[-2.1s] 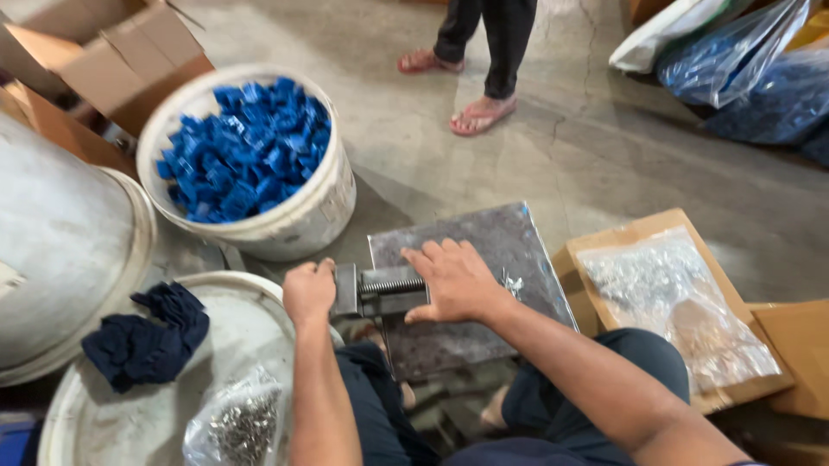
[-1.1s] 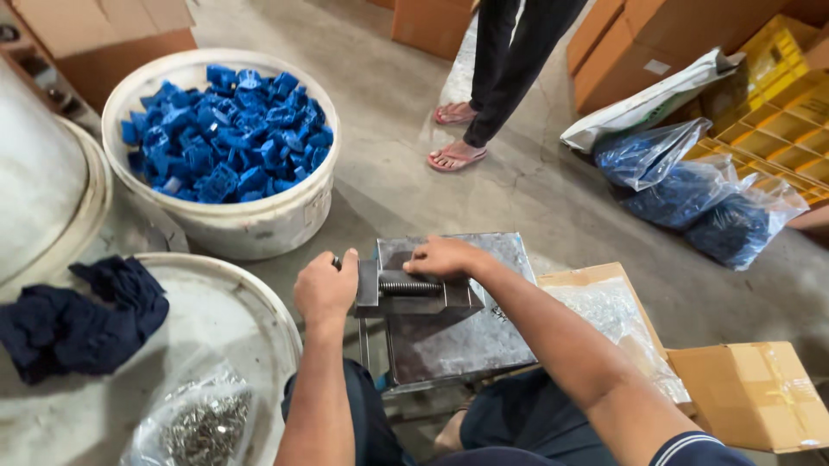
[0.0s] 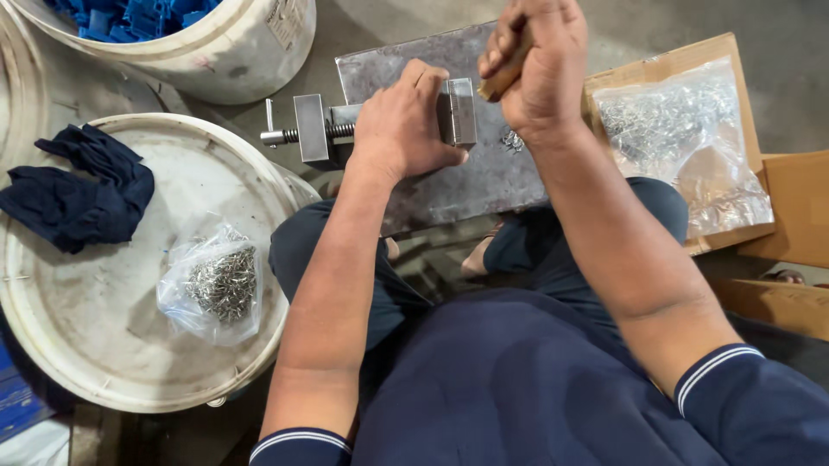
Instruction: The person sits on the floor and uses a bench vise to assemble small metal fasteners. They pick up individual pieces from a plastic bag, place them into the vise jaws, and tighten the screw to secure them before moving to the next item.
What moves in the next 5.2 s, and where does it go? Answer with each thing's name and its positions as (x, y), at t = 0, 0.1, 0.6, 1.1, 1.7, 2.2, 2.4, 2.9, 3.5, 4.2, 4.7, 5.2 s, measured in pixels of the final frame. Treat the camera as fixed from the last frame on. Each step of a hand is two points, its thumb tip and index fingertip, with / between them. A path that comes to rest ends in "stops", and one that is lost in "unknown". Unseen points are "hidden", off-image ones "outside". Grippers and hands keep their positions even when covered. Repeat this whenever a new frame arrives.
steel bench vise with screw handle: (352, 127) (351, 135) (351, 138) (347, 135) (348, 133) (346, 133) (346, 133) (336, 126) (388, 104) (373, 76) (380, 84) (375, 78)
small wooden block: (500, 78) (485, 83) (477, 65) (457, 85) (452, 112) (478, 120) (488, 123) (519, 125) (549, 126) (482, 95) (480, 106) (479, 101)
left hand: (457, 160)/(441, 82) (459, 164)/(441, 88) (462, 161)/(440, 87) (461, 155)/(436, 92) (457, 149)/(434, 90) (461, 155)/(433, 86) (462, 159)/(433, 87) (454, 153)/(435, 66) (474, 120)/(466, 29) (238, 67)/(258, 89) (257, 60)/(274, 101) (254, 52)/(268, 93)
right hand: outside/(523, 26) outside/(504, 33) outside/(484, 61) (468, 21)/(465, 76) (464, 51)/(468, 102) (471, 61)/(475, 108) (536, 62)/(523, 107) (501, 149)/(499, 171) (508, 106)/(526, 102) (444, 90)/(455, 75) (448, 96)/(461, 91) (447, 92)/(463, 88)

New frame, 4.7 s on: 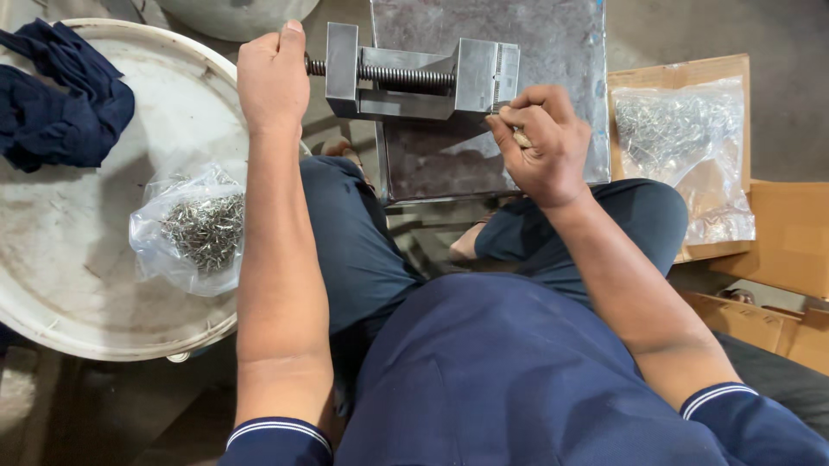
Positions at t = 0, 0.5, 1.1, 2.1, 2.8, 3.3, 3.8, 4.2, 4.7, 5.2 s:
steel bench vise with screw handle: (409, 78) (405, 70) (404, 77) (401, 81) (401, 81) (408, 85) (407, 77) (384, 95) (373, 96) (376, 97)
small wooden block: (519, 136) (522, 131) (532, 134) (538, 129) (535, 132) (532, 135) (546, 119) (553, 118) (527, 118) (539, 100)
left hand: (290, 20)/(297, 68) (289, 9)/(291, 57) (295, 10)/(299, 73) (275, 29)/(300, 58) (295, 45)/(295, 66) (319, 37)/(307, 66) (300, 17)/(282, 36) (500, 149)/(501, 24) (486, 143)/(486, 60) (487, 140)/(484, 65)
right hand: (490, 117)/(506, 117) (490, 113)/(509, 115) (498, 113)/(516, 118) (493, 116)/(515, 114) (491, 120)/(513, 115) (490, 118)/(511, 113) (501, 115)/(522, 106) (621, 58)/(579, 106) (593, 66)/(560, 111) (582, 39)/(543, 95)

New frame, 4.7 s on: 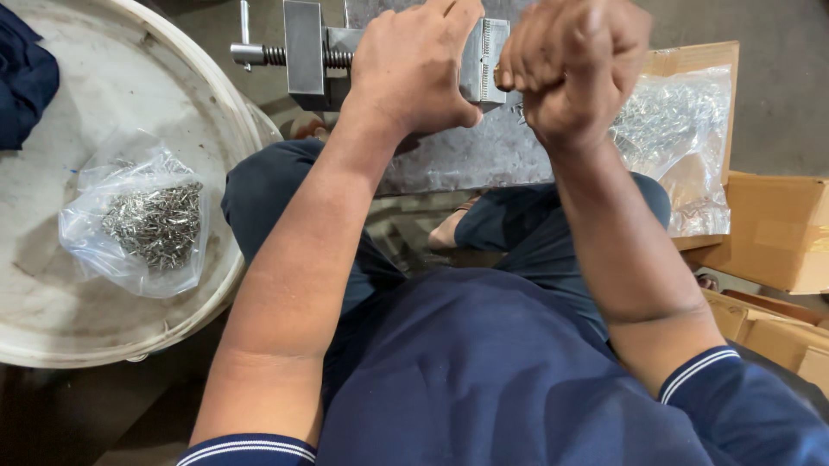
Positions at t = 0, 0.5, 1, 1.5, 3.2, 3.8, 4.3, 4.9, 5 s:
steel bench vise with screw handle: (347, 60) (350, 60) (348, 61) (356, 60) outside (404, 8) (403, 53) (438, 39) (440, 37)
small wooden block: (508, 79) (510, 62) (502, 48) (511, 26) outside stops
left hand: (473, 112)/(471, 18) (474, 109)/(469, 24) (476, 112)/(473, 29) (485, 114)/(485, 20) outside outside (270, 34)/(284, 30) (349, 6)/outside (362, 4)/outside
right hand: (581, 17)/(548, 73) outside/(529, 54) outside/(520, 57) outside/(546, 5) (454, 52)/outside (448, 68)/outside (498, 110)/(580, 1) (564, 131)/(633, 65) (570, 131)/(641, 64)

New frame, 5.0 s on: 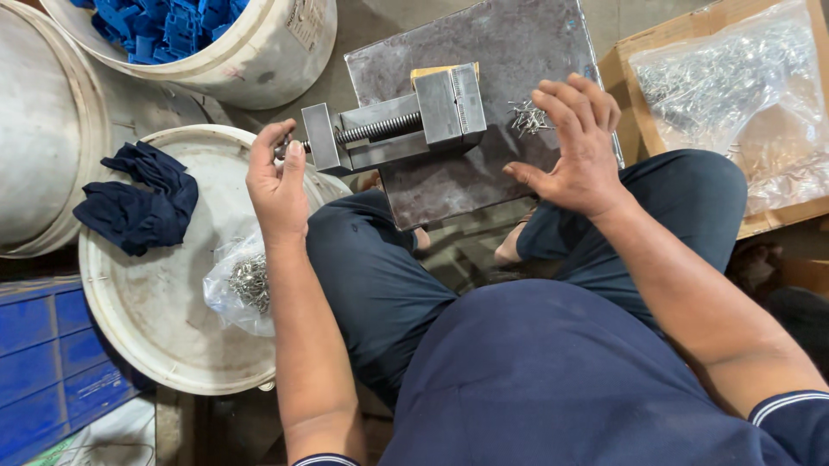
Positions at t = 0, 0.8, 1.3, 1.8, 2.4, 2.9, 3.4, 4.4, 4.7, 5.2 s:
steel bench vise with screw handle: (386, 127) (365, 138) (365, 138) (365, 138) (365, 138) (365, 138) (365, 138) (377, 140) (382, 147) (384, 147)
bunch of small metal pins: (457, 101) (487, 86) (496, 138) (497, 150) (503, 148) (294, 205) hidden hidden hidden hidden
left hand: (300, 144)/(286, 121) (396, 142)/(476, 146) (388, 133)/(467, 141) (393, 140)/(462, 150) (426, 144)/(457, 152) (245, 213)/(245, 208) (220, 229)/(232, 232) (267, 139)/(279, 144) (264, 155)/(276, 149) (282, 172)/(288, 160)
right hand: (509, 168)/(541, 95) (448, 181)/(416, 76) (450, 201)/(424, 112) (473, 201)/(483, 128) (573, 118)/(566, 101) unknown

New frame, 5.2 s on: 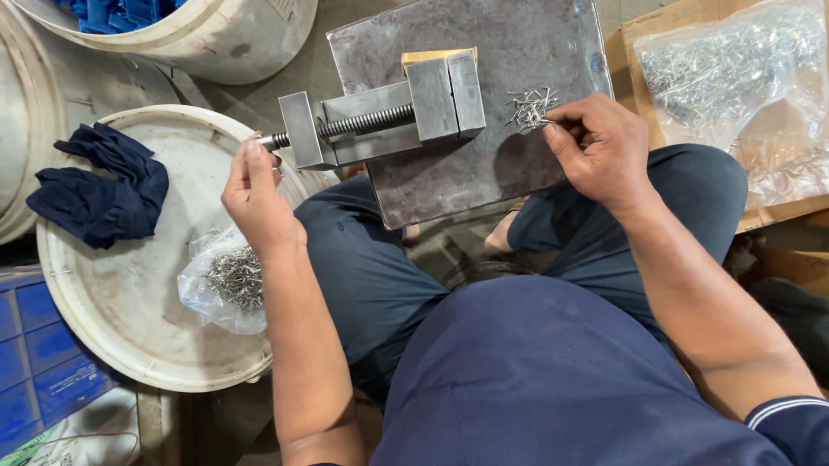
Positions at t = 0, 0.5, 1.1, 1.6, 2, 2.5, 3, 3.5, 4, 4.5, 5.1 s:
steel bench vise with screw handle: (373, 120) (376, 117) (376, 116) (363, 112) (353, 121) stops
small metal pin: hidden hidden hidden hidden hidden hidden (492, 128) (509, 122) (477, 140) (486, 164) (429, 79)
left hand: (253, 148)/(260, 133) (251, 136)/(281, 140) (255, 138)/(275, 128) (236, 133)/(255, 129) (266, 178)/(256, 173) (494, 165)/(486, 151) (494, 172)/(488, 155) (492, 169)/(482, 134) (486, 152)/(489, 150) (493, 166)/(495, 176) (471, 143)/(485, 155)
right hand: (549, 127)/(555, 117) (549, 127)/(555, 118) (548, 128)/(553, 118) (549, 121)/(548, 111) (519, 134)/(525, 123) (516, 124)/(522, 120) (512, 130)/(513, 120) (530, 121)/(531, 119) (508, 138)/(507, 139) (510, 156)/(508, 149) (461, 64)/(464, 58)

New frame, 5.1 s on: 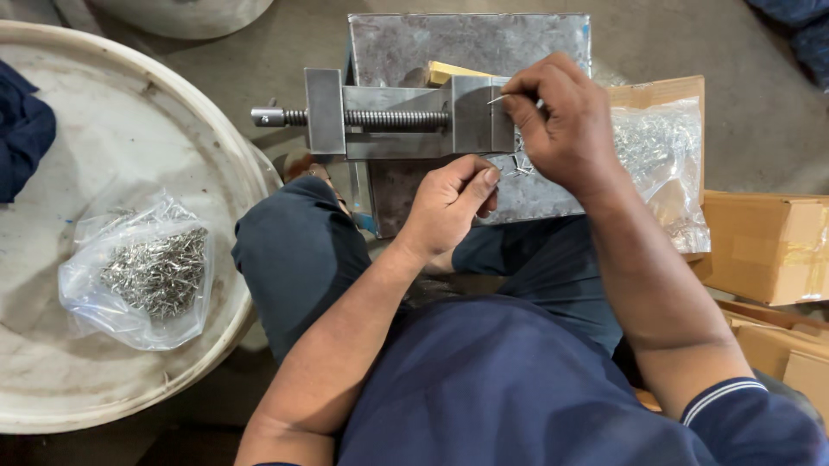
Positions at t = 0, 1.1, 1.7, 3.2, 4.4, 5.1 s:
small metal pin: (495, 172) (503, 179) (493, 101) (479, 112) stops
small metal pin: hidden hidden hidden (506, 177) (479, 108) (479, 108)
left hand: (494, 172)/(500, 187) (496, 178)/(501, 195) (505, 183)/(505, 186) (502, 187)/(503, 170) (496, 175)/(499, 178) (491, 183)/(493, 180)
right hand: (509, 97)/(514, 92) (511, 181)/(511, 173) (503, 97)/(506, 92) (524, 174)/(521, 179) (521, 111)/(523, 107) (513, 180)/(520, 176)

